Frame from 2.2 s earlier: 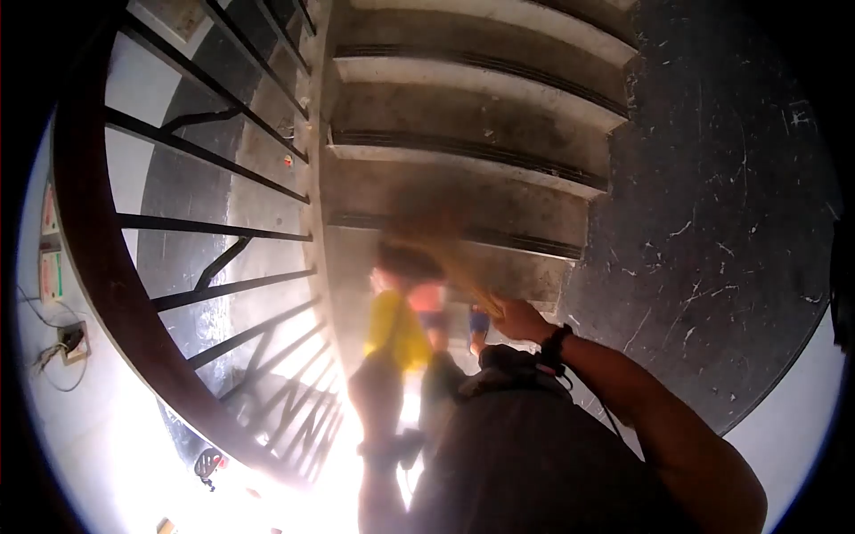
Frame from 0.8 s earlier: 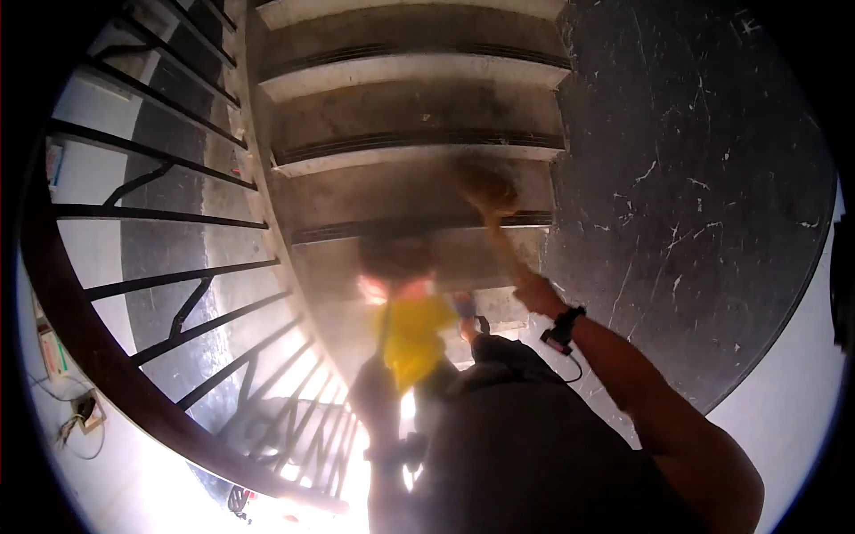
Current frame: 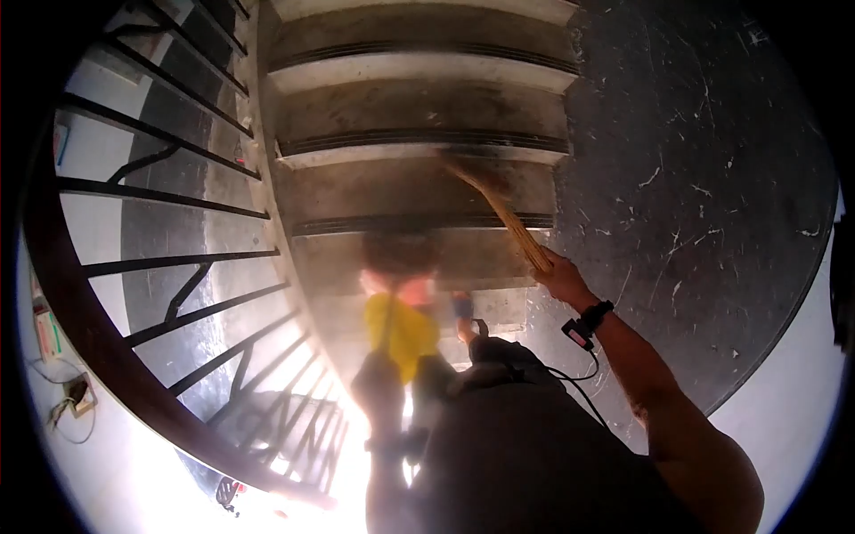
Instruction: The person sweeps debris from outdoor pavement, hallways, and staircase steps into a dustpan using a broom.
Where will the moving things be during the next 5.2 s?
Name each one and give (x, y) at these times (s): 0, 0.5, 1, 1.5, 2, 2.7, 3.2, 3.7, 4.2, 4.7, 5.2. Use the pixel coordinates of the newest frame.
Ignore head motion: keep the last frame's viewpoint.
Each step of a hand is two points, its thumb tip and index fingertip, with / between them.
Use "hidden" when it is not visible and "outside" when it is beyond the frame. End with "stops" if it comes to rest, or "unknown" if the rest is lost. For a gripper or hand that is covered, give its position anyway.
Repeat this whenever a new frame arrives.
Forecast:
straw hand broom: (500, 207) (430, 270) (455, 195) (324, 208) (344, 296) (313, 287) (333, 336) (350, 334) (387, 301) (549, 145) (512, 131)
red long-handled dustpan: (399, 267) (403, 260) (361, 275) (308, 300) (280, 319) (299, 351) (293, 343) (311, 357) (342, 361) (374, 263) (423, 162)
yellow plastic bag: (401, 335) (406, 326) (380, 344) (334, 351) (303, 365) (318, 401) (301, 388) (323, 406) (371, 432) (389, 403) (389, 263)
left hand: (385, 362)/(384, 349) (379, 361)/(381, 347) (355, 387)/(359, 380) (318, 379)/(319, 374) (308, 420)/(309, 411) (315, 434)/(315, 425) (310, 425)/(313, 418) (335, 452)/(336, 444) (360, 478)/(359, 470) (346, 434)/(343, 423) (342, 315)/(345, 300)
right hand: (530, 276)/(530, 247) (503, 327)/(491, 300) (557, 295)/(550, 262) (383, 249)/(374, 226) (423, 323)/(413, 294) (339, 320)/(341, 313) (382, 348)/(362, 330) (418, 340)/(404, 315) (477, 324)/(466, 298) (601, 250)/(596, 225) (524, 199)/(523, 177)

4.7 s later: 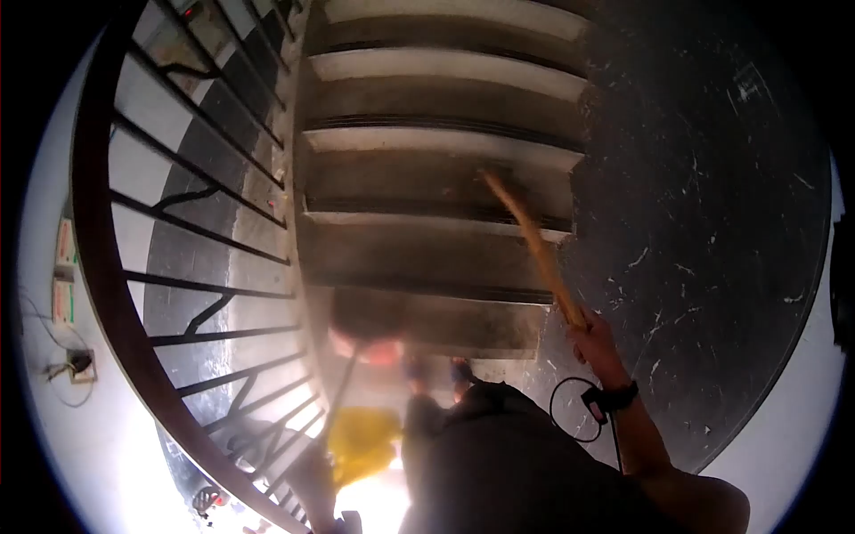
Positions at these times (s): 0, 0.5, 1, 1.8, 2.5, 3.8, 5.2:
straw hand broom: (530, 232) (502, 217) (453, 154) (473, 112) (456, 132) (516, 169) (392, 174)
red long-handled dustpan: (367, 324) (411, 247) (391, 186) (416, 159) (414, 158) (424, 176) (330, 175)
yellow plastic bag: (362, 442) (372, 327) (340, 240) (415, 213) (424, 204) (420, 240) (333, 235)
left hand: (320, 459)/(320, 450) (328, 361)/(333, 350) (327, 287)/(332, 273) (386, 241)/(388, 234) (392, 230)/(392, 233) (391, 243)/(394, 242) (315, 261)/(316, 253)
right hand: (570, 331)/(570, 307) (506, 281)/(509, 260) (505, 217)/(507, 204) (538, 149)/(530, 140) (529, 185)/(523, 170) (583, 236)/(575, 228) (481, 206)/(474, 197)

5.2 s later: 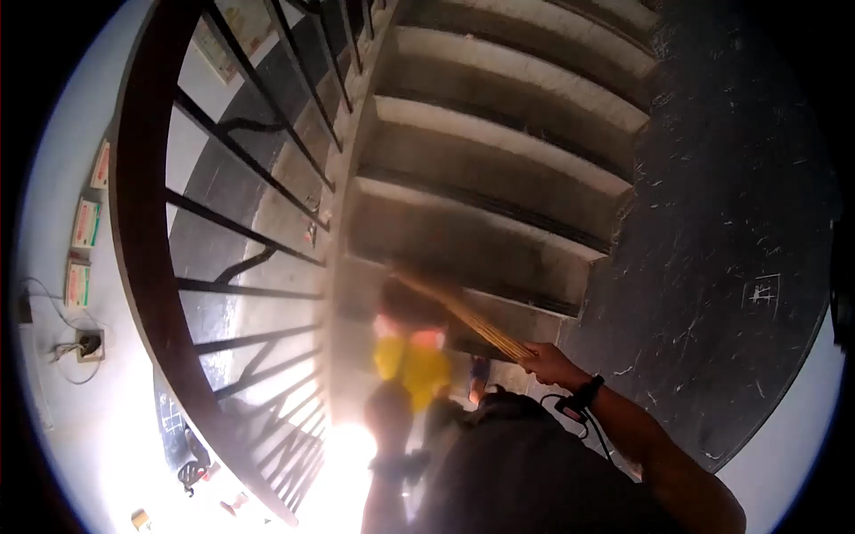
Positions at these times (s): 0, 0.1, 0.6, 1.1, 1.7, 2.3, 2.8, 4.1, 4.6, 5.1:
straw hand broom: (457, 307) (460, 298) (399, 242) (395, 287) (377, 260) (395, 315) (377, 310) (444, 352) (452, 346) (429, 351)
red long-handled dustpan: (412, 312) (408, 309) (361, 305) (342, 295) (336, 300) (332, 326) (336, 348) (359, 353) (364, 361) (365, 373)
yellow plastic bag: (413, 370) (405, 370) (366, 366) (343, 351) (339, 359) (339, 387) (336, 410) (362, 416) (369, 424) (363, 431)
left hand: (399, 391)/(398, 381) (387, 395)/(386, 385) (343, 393)/(343, 382) (321, 370)/(324, 369) (321, 383)/(321, 373) (321, 425)/(322, 414) (328, 458)/(330, 448) (346, 465)/(347, 458) (346, 471)/(346, 463) (346, 472)/(348, 466)
right hand: (521, 362)/(516, 342) (529, 356)/(525, 335) (431, 282)/(435, 278) (458, 323)/(449, 301) (426, 312)/(426, 291) (468, 363)/(465, 342) (417, 343)/(418, 337) (524, 377)/(518, 360) (530, 377)/(527, 367) (463, 379)/(456, 374)

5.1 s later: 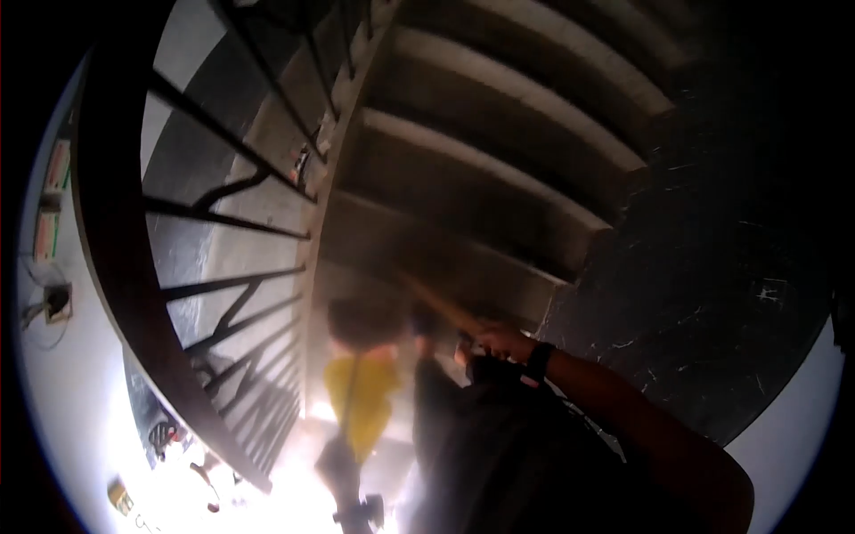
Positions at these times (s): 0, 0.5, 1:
straw hand broom: (441, 304) (518, 179) (667, 58)
red long-handled dustpan: (366, 327) (389, 289) (527, 110)
yellow plastic bag: (362, 396) (377, 422) (467, 280)
left hand: (342, 446)/(343, 438) (330, 466)/(334, 458) (396, 321)/(399, 309)
right hand: (479, 339)/(469, 332) (592, 296)/(588, 269) (690, 141)/(687, 127)

